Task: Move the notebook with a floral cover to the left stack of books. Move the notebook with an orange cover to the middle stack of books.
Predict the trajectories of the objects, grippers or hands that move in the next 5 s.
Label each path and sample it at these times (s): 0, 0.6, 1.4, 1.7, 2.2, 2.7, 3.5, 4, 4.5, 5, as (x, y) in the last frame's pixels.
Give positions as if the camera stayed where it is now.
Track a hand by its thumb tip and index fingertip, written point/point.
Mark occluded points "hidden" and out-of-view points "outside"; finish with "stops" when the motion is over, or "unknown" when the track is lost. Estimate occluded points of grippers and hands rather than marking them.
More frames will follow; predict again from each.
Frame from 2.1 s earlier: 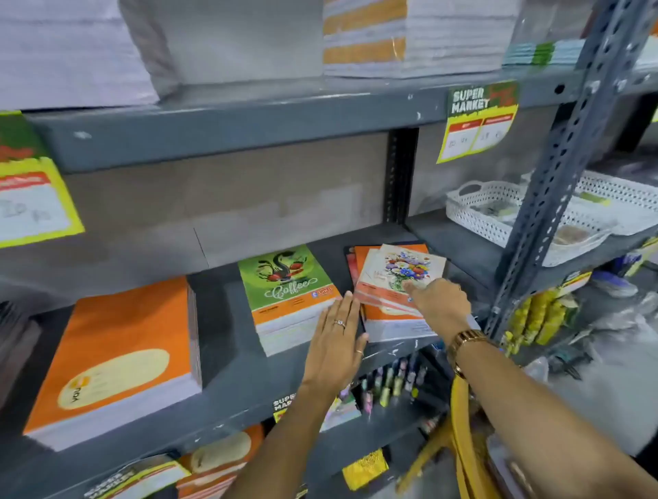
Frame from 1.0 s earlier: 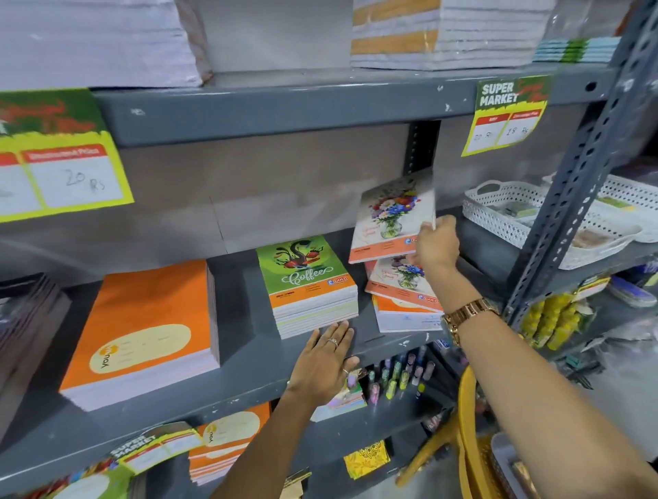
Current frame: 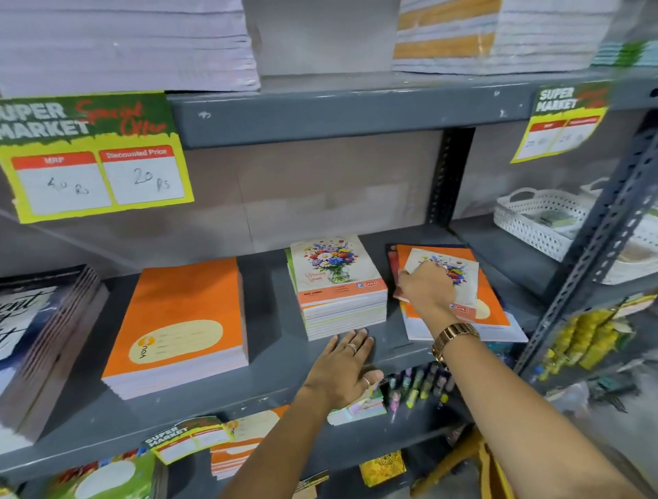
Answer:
floral cover notebook: (450, 277) (447, 275) (453, 262) (408, 229) (338, 264) stops
orange cover notebook: (485, 296) (485, 296) (485, 296) (485, 296) (485, 296) (485, 296) (448, 280) (452, 276) (469, 254) (403, 227)
left hand: (384, 371)/(371, 332) (416, 367)/(404, 326) (396, 374)/(393, 334) (381, 386)/(373, 341) (376, 392)/(368, 342) (378, 393)/(370, 341) (430, 344)/(406, 306) (432, 322)/(413, 302) (433, 291)/(426, 290) (360, 272)/(359, 266)
right hand: (405, 267)/(422, 274) (441, 294)/(462, 309) (477, 271)/(477, 276) (447, 239)/(442, 244) (383, 267)/(386, 272) (380, 266)/(388, 273) (449, 310)/(496, 305) (465, 309)/(506, 305) (514, 276)/(512, 281) (450, 254)/(448, 256)

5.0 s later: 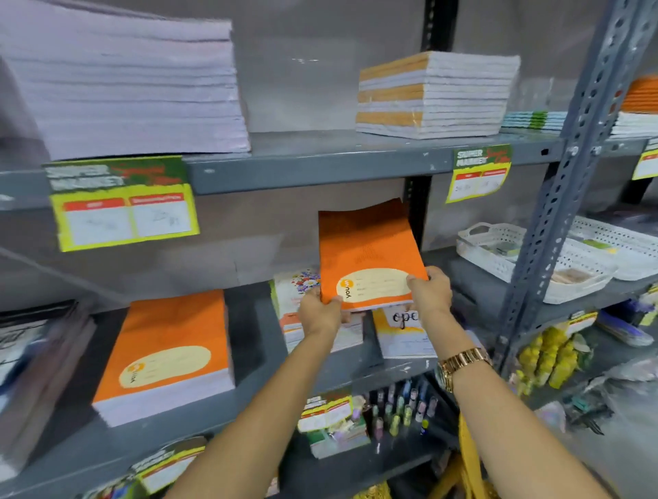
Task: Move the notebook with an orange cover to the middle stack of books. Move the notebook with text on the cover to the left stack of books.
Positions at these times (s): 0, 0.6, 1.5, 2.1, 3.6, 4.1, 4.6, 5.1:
orange cover notebook: (370, 255) (182, 299) (162, 336) stops
"Present is a gift" text notebook: (403, 324) (403, 324) (403, 324) (431, 312) (423, 267) (269, 267) (11, 342) outside
left hand: (336, 296)/(335, 290) (149, 345)/(149, 338) (140, 356)/(130, 346) (315, 338)/(319, 335) (374, 310)/(380, 301) (216, 328)/(219, 313) outside outside
right hand: (412, 278)/(409, 279) (238, 308)/(239, 307) (231, 317)/(248, 312) (395, 324)/(403, 312) (453, 289)/(476, 285) (321, 283)/(340, 277) (104, 344)/(139, 332) outside/(27, 366)

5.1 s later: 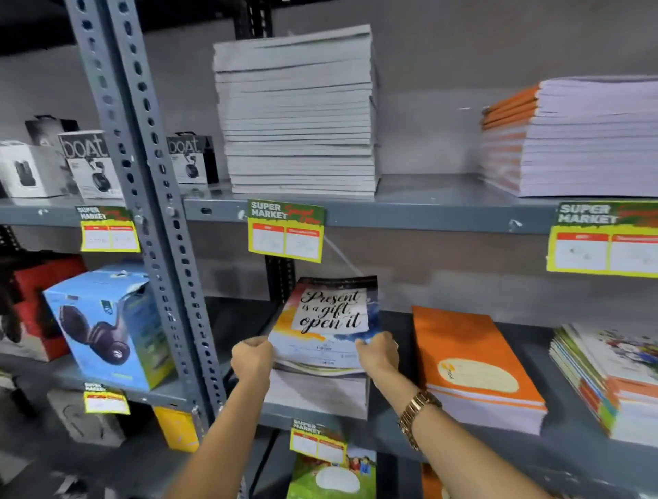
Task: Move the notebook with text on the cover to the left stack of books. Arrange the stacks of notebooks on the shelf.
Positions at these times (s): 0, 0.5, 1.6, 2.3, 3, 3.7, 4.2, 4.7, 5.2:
"Present is a gift" text notebook: (328, 320) (323, 324) (324, 329) (325, 331) (326, 331) (314, 329) stops
left hand: (260, 349)/(271, 341) (258, 353)/(264, 346) (285, 363)/(282, 340) (279, 366)/(281, 341) (284, 367)/(282, 343) (419, 378)/(406, 358) (439, 388)/(441, 356) (432, 392)/(448, 356) (437, 391)/(447, 358)
right hand: (361, 339)/(378, 340) (349, 352)/(371, 340) (338, 373)/(340, 344) (337, 373)/(338, 345) (363, 384)/(364, 349) (500, 400)/(498, 369) (539, 405)/(514, 366) (541, 413)/(517, 374) (561, 475)/(522, 421)

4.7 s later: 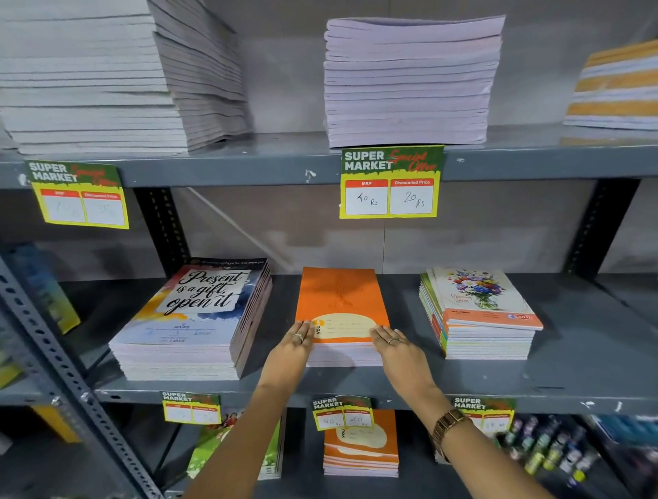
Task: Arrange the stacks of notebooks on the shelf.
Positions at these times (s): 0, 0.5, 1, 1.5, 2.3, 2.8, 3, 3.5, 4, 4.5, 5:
floral cover notebook: (481, 296) (481, 296) (481, 296) (481, 296) (461, 298) stops
left hand: (297, 345)/(312, 309) (301, 342)/(312, 311) (304, 343)/(311, 313) (364, 322)/(354, 331) (469, 321)/(460, 296) (460, 326)/(453, 303) (458, 332)/(452, 304) (453, 328)/(451, 304) (463, 327)/(461, 306) (466, 329)/(453, 300) (467, 330)/(456, 302)
right hand: (387, 347)/(372, 317) (402, 395)/(378, 356) (394, 344)/(370, 315) (438, 316)/(438, 325) (523, 326)/(523, 302) (522, 328)/(522, 301) (525, 326)/(523, 300) (525, 324)/(522, 299) (522, 323)/(515, 302) (523, 325)/(540, 300) (522, 327)/(523, 313)

